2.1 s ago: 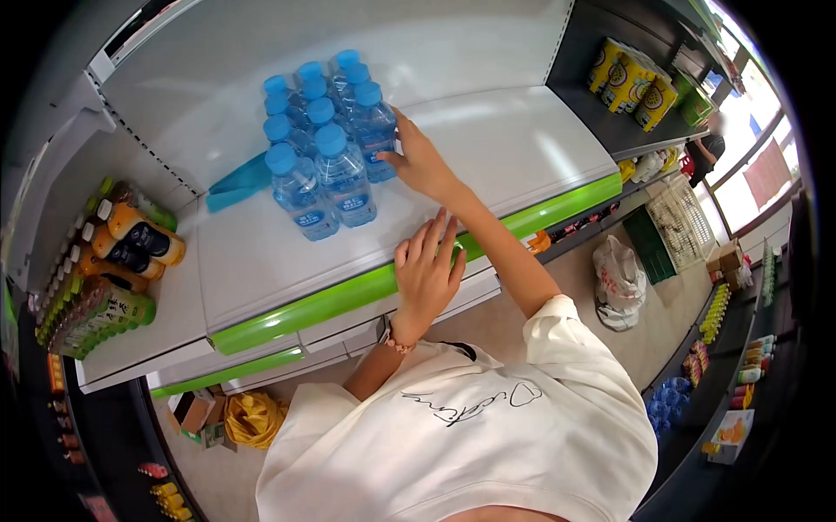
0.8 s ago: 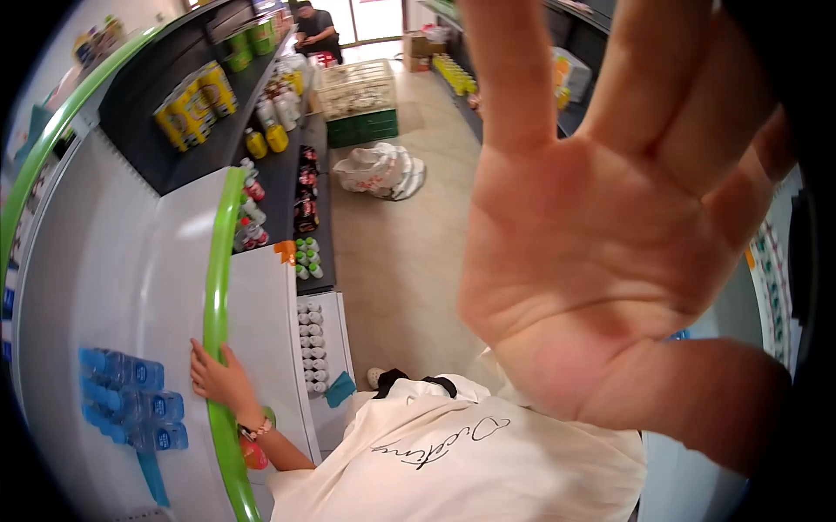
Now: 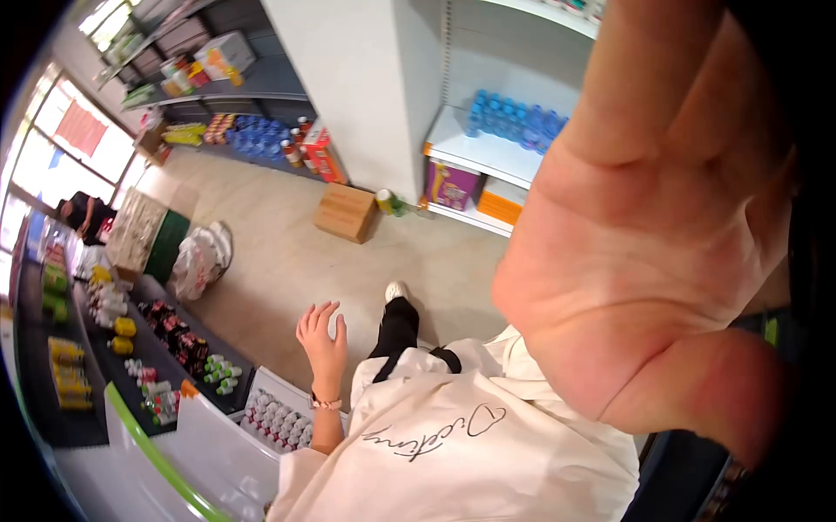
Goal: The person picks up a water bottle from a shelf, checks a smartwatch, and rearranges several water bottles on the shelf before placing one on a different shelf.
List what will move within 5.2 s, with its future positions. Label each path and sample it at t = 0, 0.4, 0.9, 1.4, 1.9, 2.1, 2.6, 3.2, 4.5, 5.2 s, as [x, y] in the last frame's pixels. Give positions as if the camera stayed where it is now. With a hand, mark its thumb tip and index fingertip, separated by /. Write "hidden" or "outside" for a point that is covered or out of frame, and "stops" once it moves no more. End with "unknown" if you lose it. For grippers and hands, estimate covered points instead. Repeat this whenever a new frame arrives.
small water bottle with light blue cap: [475, 121] [475, 121] [475, 121] [475, 121] [475, 121] [468, 119] [473, 172] [442, 164] [371, 332] [259, 465]
left hand: [338, 315]/[333, 302] [434, 211]/[434, 200] [459, 176]/[455, 167] [475, 153]/[472, 143] [467, 120]/[458, 113] [468, 112]/[456, 104] [474, 152]/[458, 139] [472, 124]/[439, 124] [381, 333]/[347, 358] [255, 475]/[250, 498]

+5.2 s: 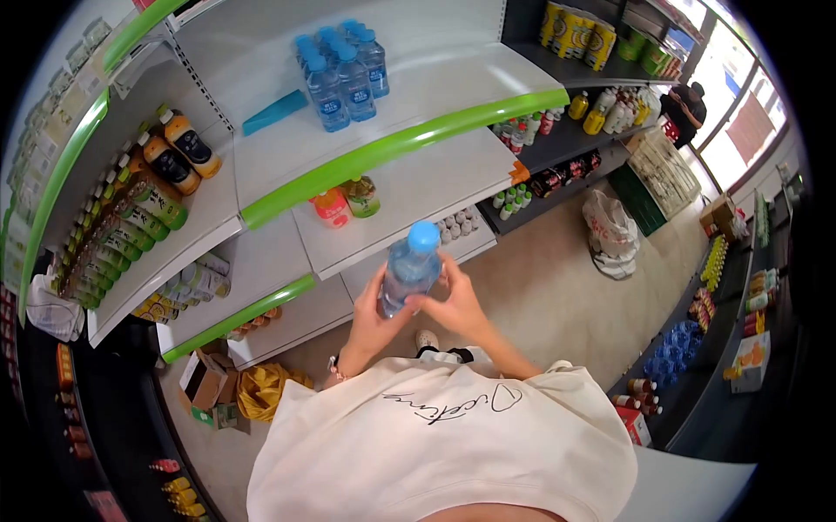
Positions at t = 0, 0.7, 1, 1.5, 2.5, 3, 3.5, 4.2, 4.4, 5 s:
small water bottle with light blue cap: [410, 270] [394, 73] [384, 72] [381, 74] [379, 71] [379, 71] [378, 76] [378, 64] [377, 60] [358, 60]
left hand: [414, 302]/[389, 262] [339, 72]/[292, 68] [285, 44]/[281, 60] [292, 54]/[311, 52] [295, 55]/[315, 48] [293, 55]/[311, 53] [302, 83]/[318, 77] [302, 80]/[321, 75] [305, 77]/[320, 72] [120, 118]/[117, 133]
right hand: [409, 300]/[423, 249] [390, 75]/[400, 50] [380, 74]/[384, 52] [389, 17]/[373, 30] [370, 23]/[348, 35] [381, 24]/[370, 33] [392, 51]/[371, 64] [358, 75]/[382, 38] [357, 74]/[380, 38] [254, 137]/[256, 106]

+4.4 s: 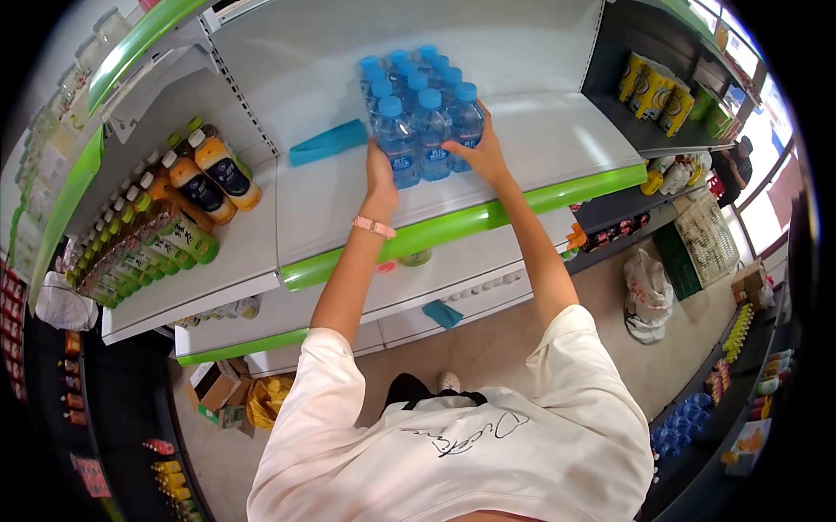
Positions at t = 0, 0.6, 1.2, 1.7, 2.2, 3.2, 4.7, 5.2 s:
small water bottle with light blue cap: [466, 127] [447, 127] [447, 127] hidden hidden hidden hidden hidden
left hand: [377, 133]/[395, 126] [116, 223]/[115, 251] [251, 130]/[216, 140] outside outside unknown
right hand: [443, 144]/[473, 98] [318, 260]/[318, 194] [365, 283]/[418, 225] outside/[434, 519] outside outside outside outside

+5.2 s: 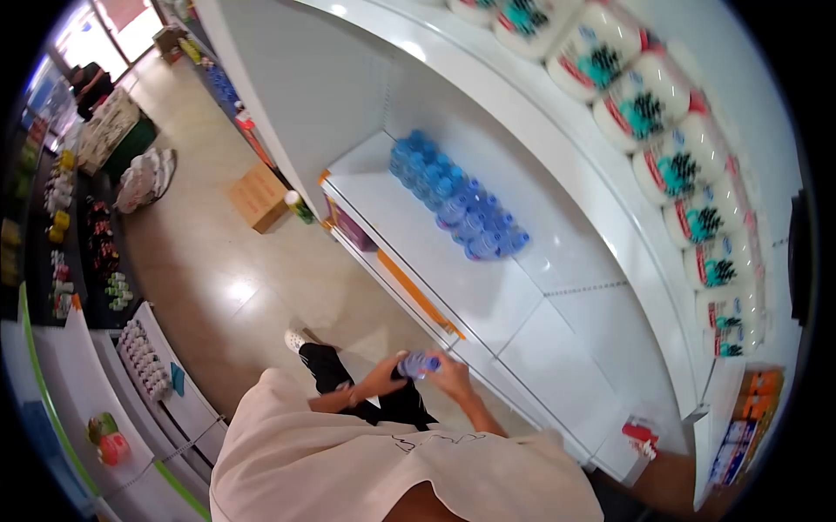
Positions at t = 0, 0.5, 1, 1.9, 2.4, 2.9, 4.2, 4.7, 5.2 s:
water bottle with violet cap and colorful label: [417, 365] [158, 346] [62, 313] [54, 156] [60, 124] [67, 104] hidden hidden hidden
left hand: [407, 381]/[410, 349] [221, 362]/[198, 315] [87, 344]/[88, 308] [55, 171]/[66, 154] [58, 137]/[70, 126] [61, 116]/[71, 107] unknown
right hand: [422, 369]/[430, 352] [153, 358]/[141, 320] [76, 339]/[75, 296] [57, 171]/[66, 153] [58, 136]/[70, 124] [64, 114]/[75, 111] unknown

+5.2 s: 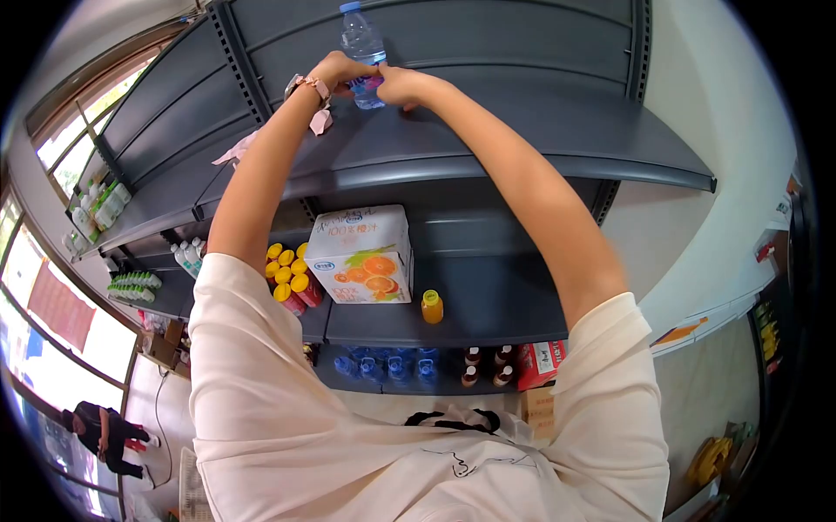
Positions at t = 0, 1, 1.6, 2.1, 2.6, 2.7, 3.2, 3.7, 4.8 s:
left hand: [384, 69]/[358, 77] [419, 365]/[428, 299] outside/[623, 489] outside unknown
right hand: [382, 88]/[381, 59] [429, 344]/[432, 329] outside unknown

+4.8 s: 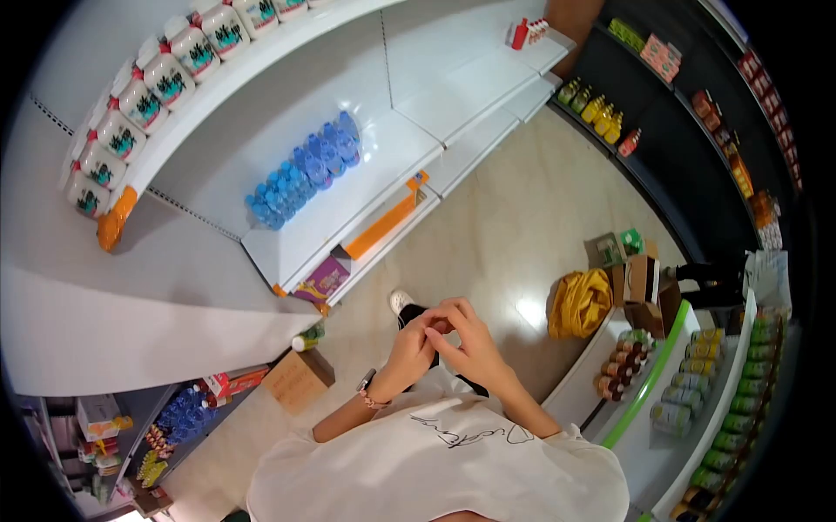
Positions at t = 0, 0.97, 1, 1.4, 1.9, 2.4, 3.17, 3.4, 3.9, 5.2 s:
water bottle with violet cap and colorful label: [332, 157] [332, 157] [332, 157] [347, 168] [368, 185] [446, 277] [413, 373] [453, 416] [390, 478] outside
left hand: [441, 331]/[448, 315] [360, 142]/[357, 137] [357, 139]/[353, 134] [344, 121]/[337, 117] [366, 147]/[357, 146] [438, 220]/[420, 224] [516, 468]/[470, 512] [545, 492]/outside outside outside
right hand: [434, 330]/[434, 315] [346, 126]/[353, 130] [343, 125]/[349, 126] [330, 114]/[334, 113] [372, 156]/[363, 143] [460, 248]/[433, 235] [498, 442]/[455, 459] [545, 499]/[499, 519] outside outside

